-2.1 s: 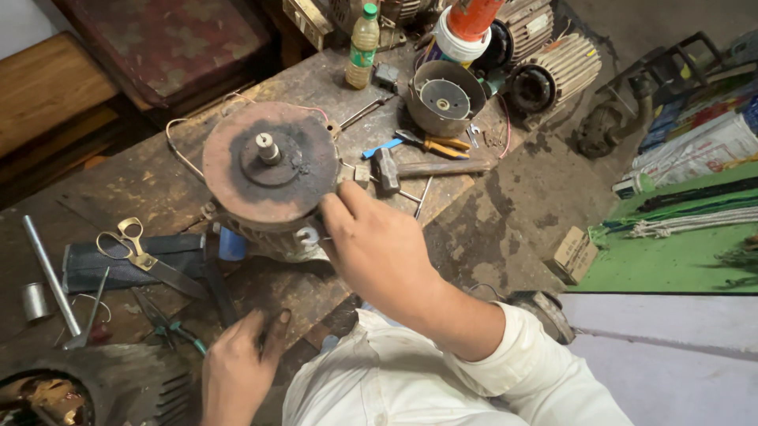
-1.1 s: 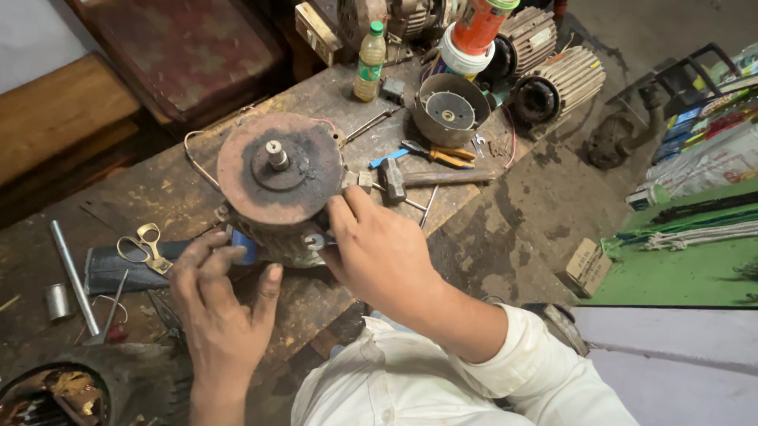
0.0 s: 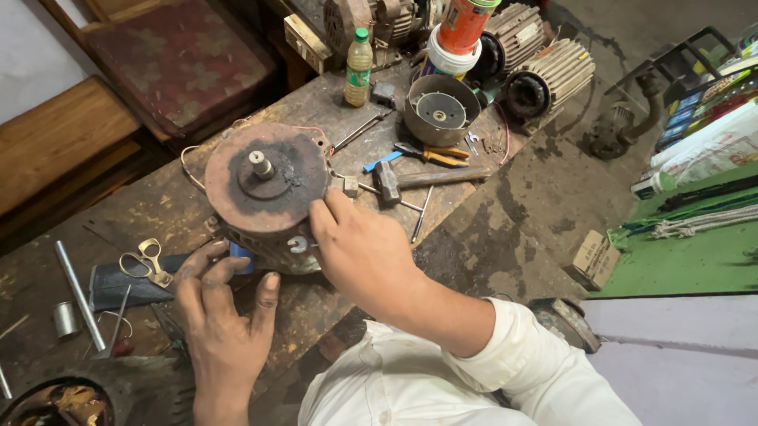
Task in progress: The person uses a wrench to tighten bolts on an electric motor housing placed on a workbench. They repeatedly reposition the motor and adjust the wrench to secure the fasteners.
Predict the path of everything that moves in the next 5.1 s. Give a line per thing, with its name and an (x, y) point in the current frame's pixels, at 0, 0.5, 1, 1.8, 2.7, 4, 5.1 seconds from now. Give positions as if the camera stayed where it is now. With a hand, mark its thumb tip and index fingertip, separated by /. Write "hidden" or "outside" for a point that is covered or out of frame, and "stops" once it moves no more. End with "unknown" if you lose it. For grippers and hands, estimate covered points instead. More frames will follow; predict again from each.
electric motor with rusty end plate and blue capacitor: (270, 198) (270, 198) (270, 198) (270, 198) (308, 167) (383, 123) (365, 153)
silver open-ended wrench: (304, 246) (305, 239) (305, 244) (300, 239) (459, 150) (446, 88) (444, 95)
left hand: (276, 279)/(240, 262) (274, 278)/(239, 262) (276, 276)/(245, 261) (281, 273)/(253, 258) (310, 206)/(252, 190) (373, 108)/(324, 135) (388, 165)/(351, 152)
right hand: (319, 241)/(328, 222) (316, 246)/(326, 222) (317, 245)/(327, 220) (327, 238)/(325, 221) (447, 159)/(449, 148) (435, 96)/(428, 55) (440, 97)/(437, 96)

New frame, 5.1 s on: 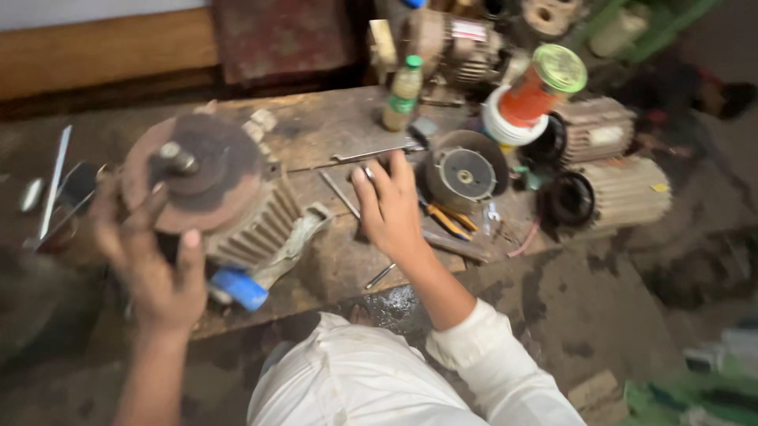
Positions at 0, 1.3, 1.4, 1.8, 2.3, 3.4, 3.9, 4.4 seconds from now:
electric motor with rusty end plate and blue capacitor: (219, 199) (63, 219) (61, 216) (60, 211) (70, 200) (39, 199) (48, 190) (48, 190)
silver open-ended wrench: (368, 174) (90, 303) (75, 300) (44, 299) (44, 283) (64, 236) (115, 303) (105, 297)
left hand: (197, 232)/(161, 194) (60, 163)/(72, 148) (54, 162)/(66, 150) (55, 170)/(69, 149) (60, 173)/(77, 143) (7, 173)/(10, 148) (32, 288)/(41, 268) (37, 283)/(50, 260)
right hand: (358, 175)/(363, 171) (72, 320)/(84, 302) (61, 311)/(61, 302) (28, 289)/(24, 283) (82, 259)/(19, 306) (70, 269)/(105, 240) (107, 328)/(117, 316) (95, 312)/(109, 305)

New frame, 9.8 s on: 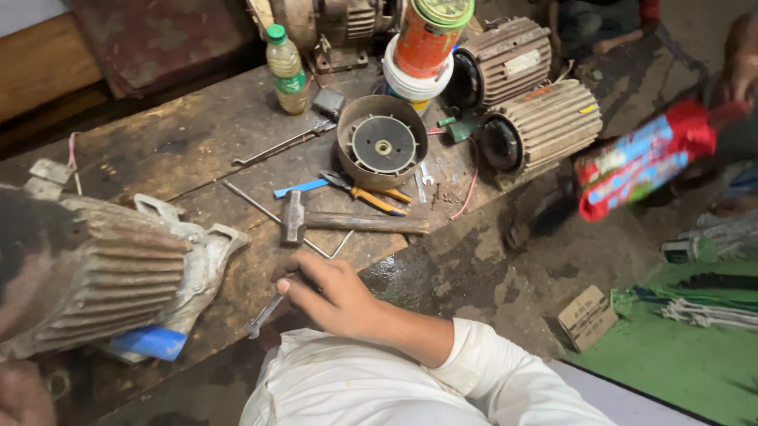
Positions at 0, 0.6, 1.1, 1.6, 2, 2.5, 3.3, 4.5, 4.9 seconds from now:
electric motor with rusty end plate and blue capacitor: (101, 272) (101, 272) (101, 272) (101, 272) (101, 272) (101, 272) (101, 272) (9, 278) outside
silver open-ended wrench: (270, 309) (266, 306) (269, 305) (267, 308) (265, 311) (282, 287) (275, 309) hidden hidden
left hand: (23, 343)/(17, 324) (10, 353)/outside unknown
right hand: (284, 286)/(281, 277) (281, 282)/(281, 275) (282, 285)/(279, 273) (279, 288)/(276, 272) (283, 286)/(280, 275) (295, 261)/(290, 254) (289, 275)/(280, 272) outside outside

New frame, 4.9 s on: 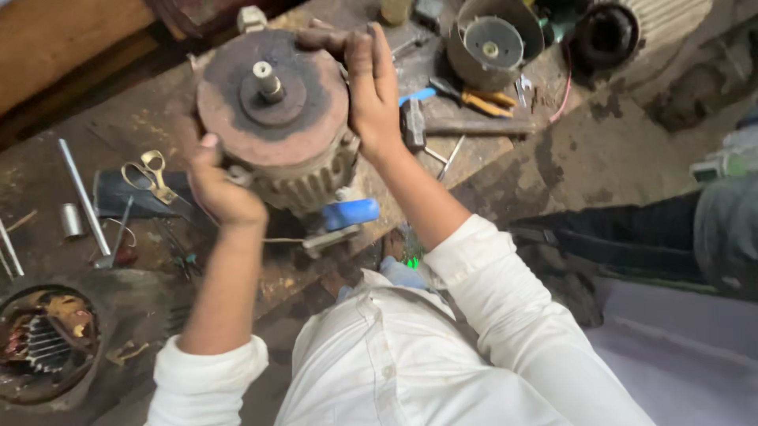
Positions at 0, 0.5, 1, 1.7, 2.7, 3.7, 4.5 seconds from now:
electric motor with rusty end plate and blue capacitor: (287, 130) (295, 130) (276, 131) (302, 144) stops
silver open-ended wrench: hidden (387, 40) (373, 95) (352, 85) (352, 81) (351, 84) (379, 78)
left hand: (206, 136)/(196, 97) (246, 175)/(198, 134) (220, 208)/(217, 178) (311, 99)/(292, 83) (312, 114)/(289, 102) (315, 110)/(287, 100) (350, 74)/(317, 66)
right hand: (358, 46)/(325, 47) (371, 52)/(378, 43) (364, 120)/(360, 80) (341, 114)/(348, 68) (336, 116)/(346, 71) (338, 111)/(343, 64) (362, 104)/(361, 64)

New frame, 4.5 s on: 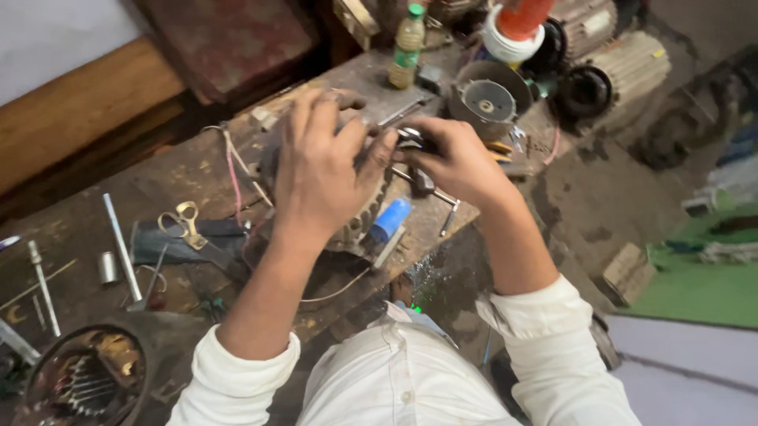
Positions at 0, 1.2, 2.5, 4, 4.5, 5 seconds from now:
electric motor with rusty end plate and blue capacitor: (343, 195) (359, 154) (374, 157) (323, 169) (316, 165) (317, 172)
silver open-ended wrench: (409, 136) hidden (411, 86) (426, 99) (418, 94) (417, 109)
left hand: (395, 135)/(362, 129) (400, 71)/(373, 38) (399, 75)/(368, 67) (395, 110)/(378, 93) (390, 111)/(368, 94) (387, 116)/(366, 105)
right hand: (395, 158)/(392, 126) (378, 97)/(376, 81) (402, 104)/(408, 87) (407, 120)/(405, 103) (407, 119)/(404, 99) (404, 131)/(398, 106)

